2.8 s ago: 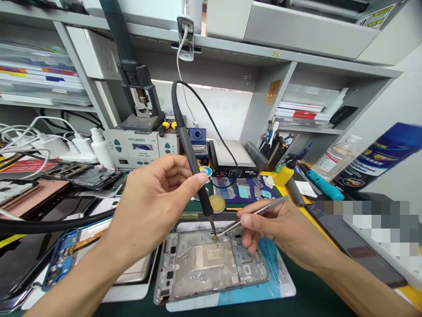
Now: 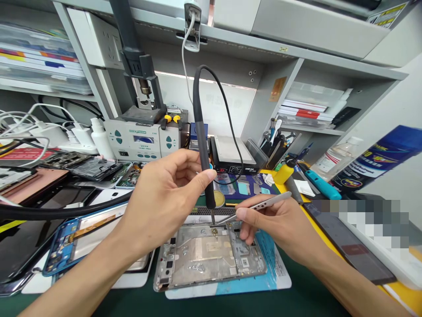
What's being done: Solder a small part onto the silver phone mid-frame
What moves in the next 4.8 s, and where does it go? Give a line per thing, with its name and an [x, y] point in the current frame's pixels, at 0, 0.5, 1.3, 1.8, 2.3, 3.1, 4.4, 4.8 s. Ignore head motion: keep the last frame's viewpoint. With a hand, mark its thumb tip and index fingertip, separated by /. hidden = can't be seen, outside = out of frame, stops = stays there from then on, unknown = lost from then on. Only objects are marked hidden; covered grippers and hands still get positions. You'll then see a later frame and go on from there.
left hand: [221, 171]/[213, 172] [220, 172]/[211, 173] [218, 169]/[213, 169] [214, 162]/[204, 167] [214, 161]/[203, 167] [215, 166]/[206, 170] [222, 166]/[214, 170] [222, 166]/[217, 166]
right hand: [234, 214]/[236, 215] [235, 216]/[236, 213] [236, 211]/[235, 214] [240, 209]/[240, 215] [241, 207]/[240, 211] [240, 210]/[241, 216] [236, 214]/[235, 212] [236, 213]/[237, 215]

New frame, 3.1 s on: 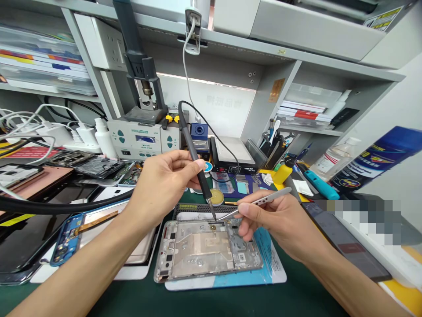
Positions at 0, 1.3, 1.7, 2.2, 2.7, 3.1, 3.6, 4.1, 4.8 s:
left hand: [213, 164]/[205, 168] [220, 164]/[212, 168] [220, 164]/[216, 164] [210, 162]/[213, 154] [208, 161]/[212, 153] [212, 159]/[212, 157] [209, 155]/[209, 154] [213, 157]/[212, 155] [211, 157]/[211, 155]

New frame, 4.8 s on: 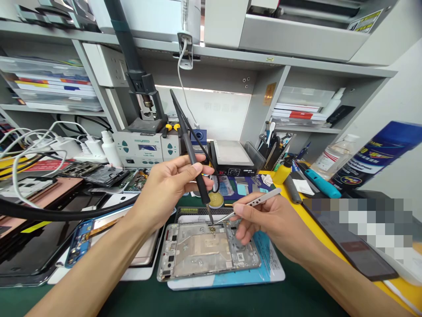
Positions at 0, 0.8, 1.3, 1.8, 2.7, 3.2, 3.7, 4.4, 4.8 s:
left hand: [205, 162]/[206, 160] [205, 163]/[206, 160] [204, 162]/[206, 161] [205, 163]/[207, 161] [209, 162]/[209, 160] [214, 166]/[214, 163] [219, 166]/[219, 164] [215, 164]/[212, 162] [216, 165]/[213, 164]

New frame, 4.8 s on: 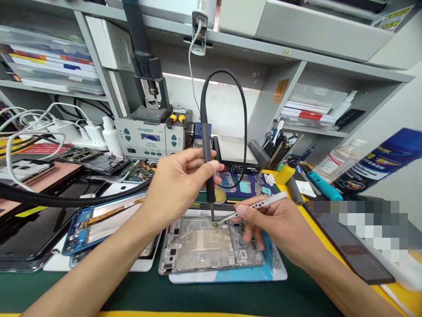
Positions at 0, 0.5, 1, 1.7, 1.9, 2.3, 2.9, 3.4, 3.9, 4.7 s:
black soldering iron: [208, 169] [210, 169] [211, 170] [207, 170] [206, 171] [205, 173] stops
silver tweezers: [253, 208] [252, 208] [252, 208] [258, 210] [257, 217] [258, 221] [258, 222] [260, 222] [261, 220] [256, 207]
left hand: [227, 159]/[222, 158] [233, 164]/[223, 158] [235, 163]/[224, 158] [231, 160]/[221, 157] [226, 158]/[220, 159] [221, 157]/[218, 161] [217, 156]/[217, 162] [215, 156]/[215, 161] [218, 158]/[215, 157] [209, 155]/[212, 150]
right hand: [234, 205]/[233, 216] [232, 212]/[232, 214] [231, 213]/[232, 215] [236, 213]/[234, 216] [235, 222]/[231, 220] [238, 229]/[232, 226] [240, 230]/[234, 226] [242, 229]/[237, 226] [242, 230]/[237, 224] [239, 205]/[240, 218]

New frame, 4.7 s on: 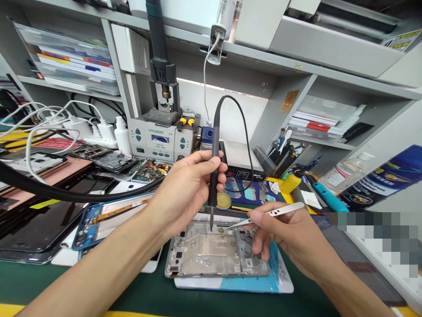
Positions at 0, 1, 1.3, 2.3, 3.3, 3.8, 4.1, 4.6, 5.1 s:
silver tweezers: [266, 216] [258, 224] [257, 222] [257, 220] [256, 217] [256, 218] [258, 216] [263, 217] [261, 221]
left hand: [221, 161]/[224, 156] [223, 162]/[220, 158] [222, 162]/[220, 158] [221, 162]/[219, 157] [218, 161]/[214, 156] [217, 161]/[215, 156] [214, 161]/[211, 157] [208, 162]/[211, 158] [208, 163]/[215, 156]
right hand: [248, 212]/[248, 225] [239, 220]/[237, 223] [238, 219]/[236, 223] [237, 214]/[237, 220] [238, 212]/[237, 218] [239, 213]/[237, 218] [240, 211]/[240, 219] [251, 209]/[248, 221] [248, 214]/[244, 225]

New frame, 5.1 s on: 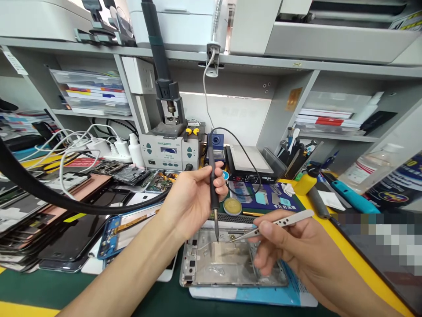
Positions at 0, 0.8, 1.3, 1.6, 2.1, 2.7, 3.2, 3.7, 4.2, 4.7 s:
black soldering iron: [214, 188] [215, 187] [216, 186] [217, 185] [219, 184] [222, 184] [224, 183] [221, 181] [240, 188] [229, 126]
silver tweezers: [271, 227] [269, 230] [269, 229] [270, 227] [274, 222] [283, 221] [281, 223] [287, 216] [321, 202] [347, 206]
left hand: [214, 170]/[220, 163] [216, 167]/[223, 159] [216, 167]/[225, 160] [218, 166]/[227, 160] [223, 163]/[229, 161] [229, 163]/[229, 160] [232, 162]/[230, 159] [231, 163]/[229, 158] [264, 174]/[258, 172] [249, 130]/[244, 121]
right hand: [256, 221]/[254, 232] [253, 223]/[252, 235] [253, 223]/[251, 233] [256, 220]/[254, 233] [260, 214]/[258, 228] [267, 220]/[262, 223] [266, 224]/[261, 225] [271, 215]/[265, 215] [308, 193]/[303, 207] [346, 195]/[328, 212]

